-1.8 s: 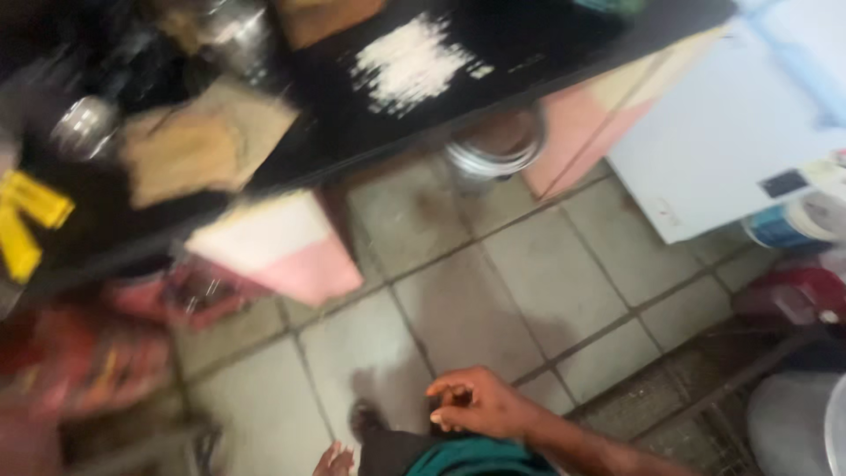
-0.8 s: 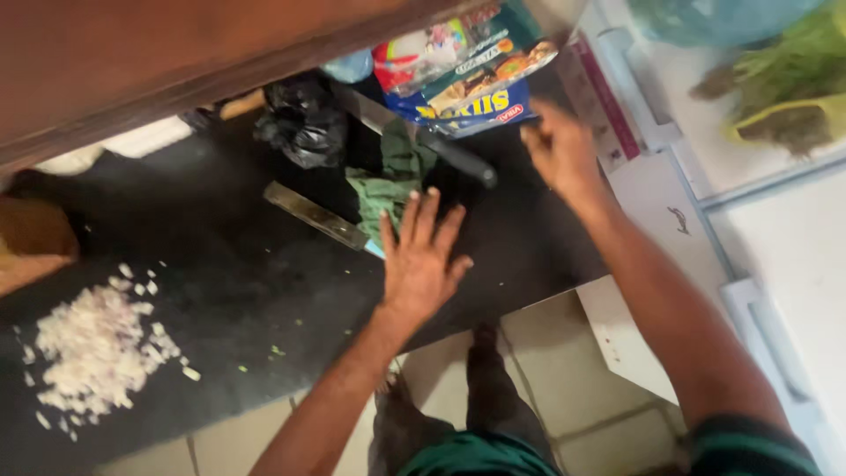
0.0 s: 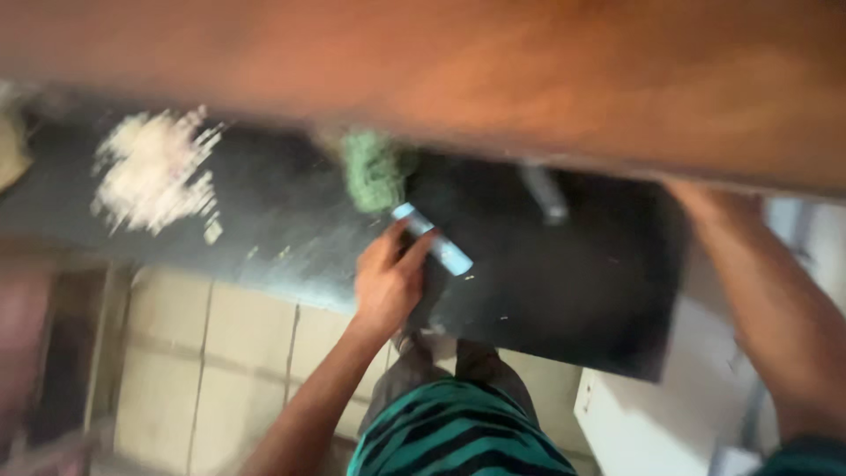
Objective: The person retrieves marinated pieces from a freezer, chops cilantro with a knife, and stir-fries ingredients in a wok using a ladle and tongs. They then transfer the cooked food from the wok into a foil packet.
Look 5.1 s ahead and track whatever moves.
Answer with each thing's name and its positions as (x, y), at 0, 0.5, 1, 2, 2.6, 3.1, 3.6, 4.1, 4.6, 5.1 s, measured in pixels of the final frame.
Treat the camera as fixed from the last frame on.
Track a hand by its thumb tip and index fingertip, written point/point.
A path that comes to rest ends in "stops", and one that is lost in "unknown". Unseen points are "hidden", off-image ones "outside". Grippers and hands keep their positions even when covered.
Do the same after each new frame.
knife with light blue handle: (407, 217) (362, 161) (309, 184) hidden hidden hidden hidden hidden hidden hidden
green cloth: (374, 169) (360, 120) (320, 153) hidden hidden hidden hidden hidden hidden hidden
left hand: (417, 261)/(434, 232) (383, 180)/(391, 151) (355, 327)/(332, 287) (1, 440)/outside outside outside outside outside outside outside

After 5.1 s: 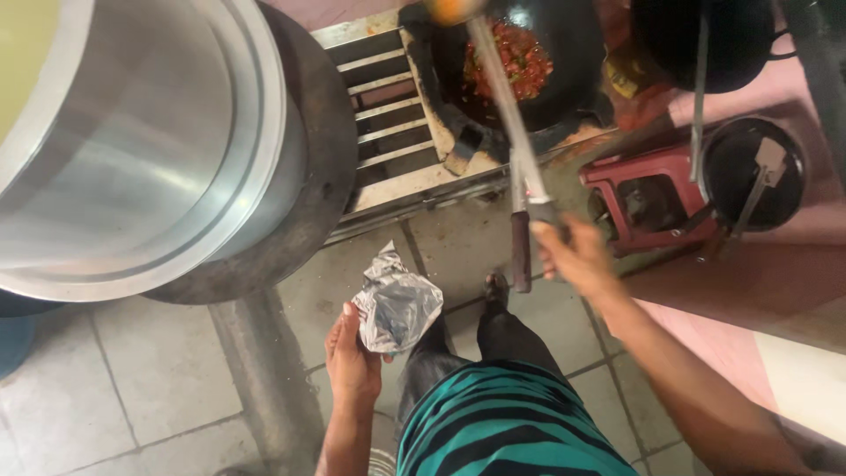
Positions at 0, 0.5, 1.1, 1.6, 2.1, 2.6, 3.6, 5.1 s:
silver foil pouch: (395, 304) (459, 221) (461, 208) (466, 113) (519, 19) (485, 48) (455, 174) (502, 24)
long metal ladle with dark handle: (509, 119) (583, 111) (551, 157) (581, 150) (610, 145) (621, 131) (626, 108) (594, 148)
left hand: (346, 306)/(372, 309) (413, 237)/(437, 229) (415, 215)/(437, 208) (423, 110)/(453, 117) (482, 19)/(504, 20) (437, 53)/(458, 50) (408, 167)/(425, 167) (470, 22)/(487, 18)
right hand: (538, 228)/(544, 234) (672, 183)/(681, 161) (655, 195)/(657, 217) (686, 208)/(671, 225) (732, 267)/(734, 231) (709, 218)/(718, 183) (690, 195)/(698, 177) (723, 270)/(731, 224)

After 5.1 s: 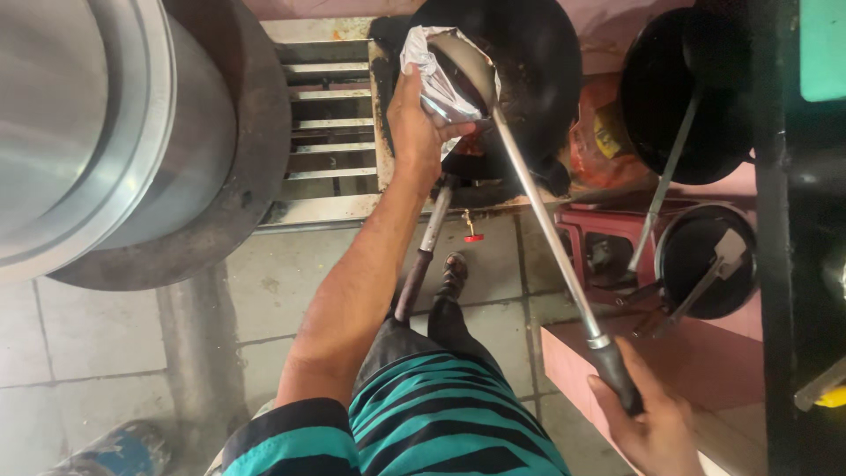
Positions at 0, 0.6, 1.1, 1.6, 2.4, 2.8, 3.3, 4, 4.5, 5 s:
silver foil pouch: (447, 77) (391, 113) (335, 211) (340, 229) (344, 231) (419, 103) (436, 102) (338, 204) (350, 239) (363, 240)
long metal ladle with dark handle: (539, 212) (560, 198) (542, 186) (561, 175) (495, 205) (586, 208) (581, 199) (524, 225) (530, 207) (531, 166)
left hand: (409, 69)/(435, 65) (334, 111)/(363, 97) (274, 203)/(304, 191) (275, 224)/(309, 214) (287, 217)/(318, 212) (373, 104)/(400, 92) (394, 88)/(420, 83) (282, 200)/(314, 185) (295, 229)/(323, 212) (303, 236)/(329, 223)
right hand: (601, 384)/(623, 339) (603, 313)/(624, 279) (623, 275)/(626, 239) (613, 288)/(626, 254) (541, 291)/(527, 299) (640, 364)/(620, 342) (621, 361)/(643, 319) (582, 343)/(601, 306) (592, 319)/(603, 277) (620, 261)/(612, 233)

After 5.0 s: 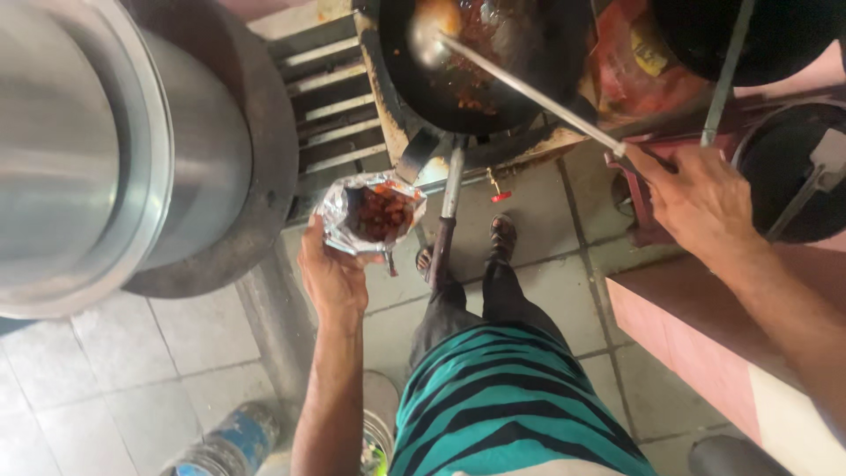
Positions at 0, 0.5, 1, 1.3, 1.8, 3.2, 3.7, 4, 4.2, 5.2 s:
silver foil pouch: (371, 213) (359, 233) (342, 239) (341, 234) (383, 122) (346, 192) (341, 216) (338, 232) (343, 224) (407, 56)
long metal ladle with dark handle: (542, 102) (555, 133) (517, 163) (504, 165) (583, 149) (570, 114) (599, 111) (503, 168) (492, 165) (559, 152)
left hand: (312, 218)/(337, 202) (297, 233)/(327, 218) (283, 247)/(311, 230) (281, 238)/(313, 223) (331, 124)/(364, 108) (291, 204)/(318, 182) (288, 225)/(314, 204) (285, 243)/(312, 220) (290, 231)/(319, 209) (363, 53)/(398, 43)
right hand: (660, 189)/(644, 158) (628, 228)/(646, 187) (573, 270)/(568, 249) (568, 254)/(556, 258) (672, 300)/(645, 273) (653, 213)/(662, 168) (646, 245)/(665, 206) (554, 281)/(549, 270) (550, 252)/(541, 257) (653, 333)/(677, 285)

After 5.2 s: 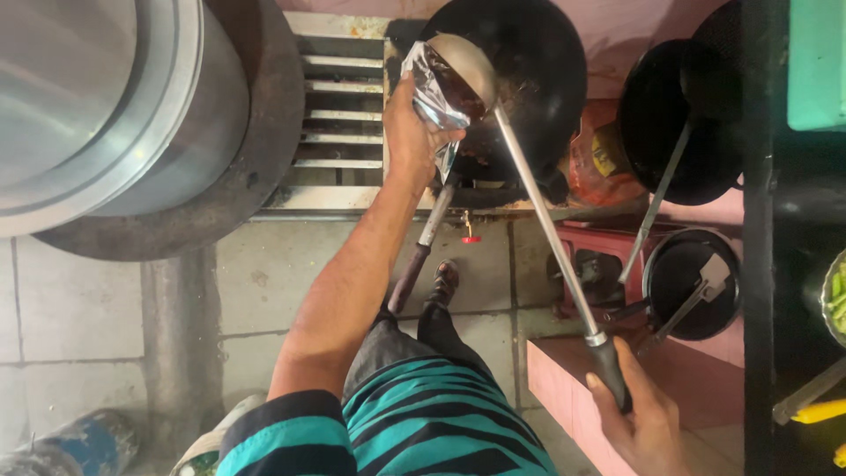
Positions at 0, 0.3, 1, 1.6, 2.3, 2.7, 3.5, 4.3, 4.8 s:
silver foil pouch: (438, 95) (422, 98) (341, 203) (339, 220) (361, 209) (406, 133) (397, 114) (335, 214) (345, 231)
long metal ladle with dark handle: (542, 212) (579, 185) (539, 153) (530, 220) (492, 215) (576, 212) (533, 213) (524, 196) (571, 194)
left hand: (403, 80)/(432, 82) (376, 91)/(406, 89) (292, 194)/(322, 178) (285, 215)/(316, 199) (313, 199)/(341, 185) (361, 122)/(387, 116) (352, 112)/(385, 103) (283, 212)/(314, 196) (292, 228)/(323, 209)
right hand: (594, 382)/(618, 342) (601, 350)/(623, 311) (584, 271)/(597, 235) (569, 325)/(572, 302) (533, 306)/(521, 310) (614, 367)/(603, 335) (574, 331)/(591, 295) (574, 299)/(593, 265) (629, 299)/(640, 268)

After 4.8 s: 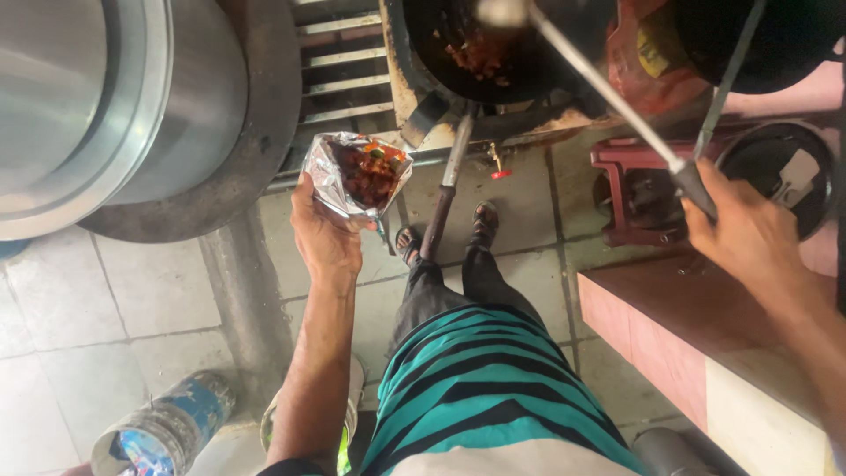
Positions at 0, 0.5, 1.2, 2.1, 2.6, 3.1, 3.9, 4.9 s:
silver foil pouch: (357, 175) (353, 181) (353, 170) (418, 8) (381, 38) (343, 134) (347, 160) (350, 176)
long metal ladle with dark handle: (608, 95) (601, 99) (519, 148) (552, 131) (580, 114) (592, 112) (585, 85) (585, 126)
left hand: (302, 179)/(331, 156) (297, 185)/(325, 163) (298, 170)/(327, 150) outside (325, 43)/(364, 27) (289, 143)/(321, 121) (293, 171)/(325, 147) (297, 186)/(324, 161)
right hand: (685, 207)/(698, 169) (636, 230)/(661, 192) (580, 235)/(565, 242) (630, 316)/(655, 269) (627, 269)/(648, 226) (629, 266)/(651, 227) (631, 217)/(649, 178) (639, 242)/(652, 201)

